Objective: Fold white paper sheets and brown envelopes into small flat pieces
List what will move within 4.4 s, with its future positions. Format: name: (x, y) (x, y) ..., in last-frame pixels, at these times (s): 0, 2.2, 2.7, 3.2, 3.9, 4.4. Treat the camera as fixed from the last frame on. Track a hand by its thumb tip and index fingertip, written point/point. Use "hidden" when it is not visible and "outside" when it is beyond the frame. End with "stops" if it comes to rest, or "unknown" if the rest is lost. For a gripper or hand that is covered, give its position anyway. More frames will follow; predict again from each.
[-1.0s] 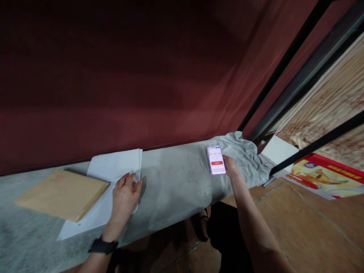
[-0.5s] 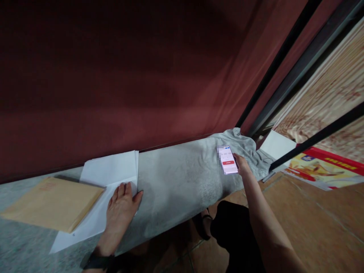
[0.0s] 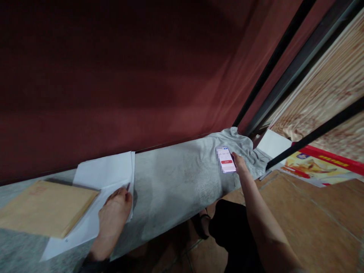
white paper sheet: (101, 201) (165, 177) (165, 177) (166, 176) (165, 179) (166, 177)
left hand: (128, 194)/(127, 196) (157, 182)/(155, 176) (169, 185)/(165, 174) (160, 176)/(160, 167) (155, 166)/(148, 160) (170, 192)/(167, 179)

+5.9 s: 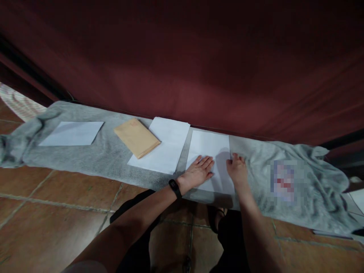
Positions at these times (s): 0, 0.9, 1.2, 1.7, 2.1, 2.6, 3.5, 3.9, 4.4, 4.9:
white paper sheet: (209, 159) (205, 160) (206, 159) (206, 160) (208, 160) (209, 160) (209, 162) (209, 162) (205, 160) (194, 158)
brown envelope: (137, 137) (137, 137) (137, 137) (137, 137) (137, 137) (137, 137) (129, 136) (121, 131) stops
stack of white paper: (165, 145) (165, 145) (165, 145) (165, 145) (154, 145) (154, 146) (148, 144) stops
left hand: (212, 174)/(214, 163) (199, 148)/(196, 139) (197, 149)/(193, 140) (195, 145)/(191, 137) (188, 141)/(182, 134) (191, 146)/(185, 138) (153, 147)/(157, 137) (139, 143)/(142, 135) (176, 150)/(178, 141) (186, 153)/(186, 142)
right hand: (230, 160)/(230, 154) (215, 150)/(221, 143) (222, 153)/(228, 147) (207, 154)/(211, 147) (206, 154)/(210, 147) (202, 155)/(205, 147) (210, 154)/(216, 149) (211, 155)/(217, 149) (220, 156)/(225, 149) (211, 154)/(211, 145)

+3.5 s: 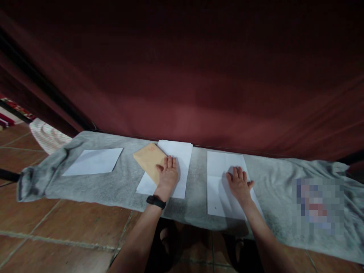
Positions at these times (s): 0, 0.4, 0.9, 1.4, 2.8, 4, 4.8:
white paper sheet: (230, 183) (230, 183) (224, 181) (215, 180) (215, 179) (217, 174) (218, 174)
brown envelope: (151, 161) (144, 156) stops
left hand: (174, 170)/(176, 159) (160, 166)/(161, 159) (197, 172)/(196, 162) (206, 174)/(204, 163) (220, 195)/(215, 180) (205, 165)/(203, 165) (203, 183)/(202, 181)
right hand: (230, 175)/(234, 168) (231, 175)/(235, 168) (240, 176)/(243, 168) (231, 174)/(230, 165) (223, 193)/(226, 180) (238, 170)/(241, 177) (241, 186)/(241, 191)

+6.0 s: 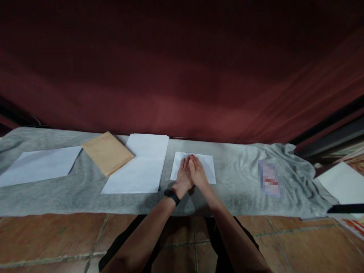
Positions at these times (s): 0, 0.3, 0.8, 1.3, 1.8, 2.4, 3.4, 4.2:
left hand: (194, 172)/(197, 160) (188, 167)/(189, 156) (186, 166)/(180, 156) (186, 173)/(181, 162) (190, 176)/(191, 165) (183, 174)/(181, 162) (192, 172)/(191, 161) (183, 169)/(178, 158)
right hand: (191, 161)/(189, 156) (190, 164)/(190, 157) (202, 167)/(207, 157) (207, 168)/(210, 159) (192, 171)/(193, 163) (201, 170)/(205, 160) (194, 165)/(194, 157) (205, 169)/(209, 159)

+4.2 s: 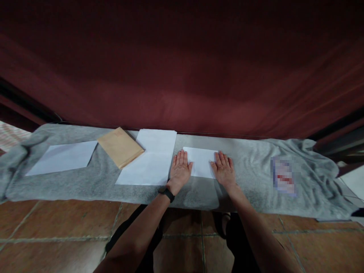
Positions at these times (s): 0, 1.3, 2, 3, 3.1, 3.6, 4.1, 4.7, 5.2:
white paper sheet: (201, 162) (202, 162) (201, 162) (202, 162) (202, 161) (218, 143) (202, 162) (200, 164) (198, 164)
left hand: (190, 164)/(185, 153) (199, 170)/(200, 161) (189, 164)/(185, 154) unknown
right hand: (213, 164)/(217, 154) (203, 170)/(200, 161) (211, 163)/(214, 154) (201, 167)/(203, 157) (197, 171)/(199, 159) (228, 150)/(221, 147) (221, 159)/(225, 155) (199, 169)/(198, 159) (203, 170)/(201, 159)

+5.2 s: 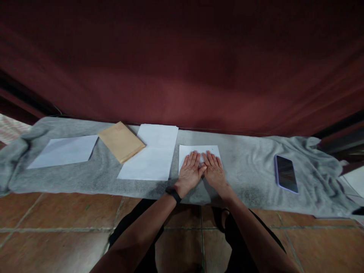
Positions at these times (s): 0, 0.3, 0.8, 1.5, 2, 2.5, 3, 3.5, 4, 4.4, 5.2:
left hand: (204, 167)/(200, 155) (198, 166)/(195, 155) (201, 162)/(200, 152) (198, 158)/(194, 148) (198, 158)/(193, 148) (205, 167)/(205, 157) (203, 168)/(204, 156) (196, 159)/(194, 149) (193, 158)/(189, 147) (191, 159)/(188, 148) (199, 171)/(200, 158)
right hand: (205, 166)/(203, 155) (212, 164)/(212, 155) (207, 164)/(206, 153) (210, 162)/(212, 152) (220, 158)/(221, 155) (221, 162)/(220, 158) (201, 162)/(199, 153) (199, 158)/(199, 150) (208, 159)/(212, 149) (211, 160)/(215, 151) (213, 161)/(216, 151)

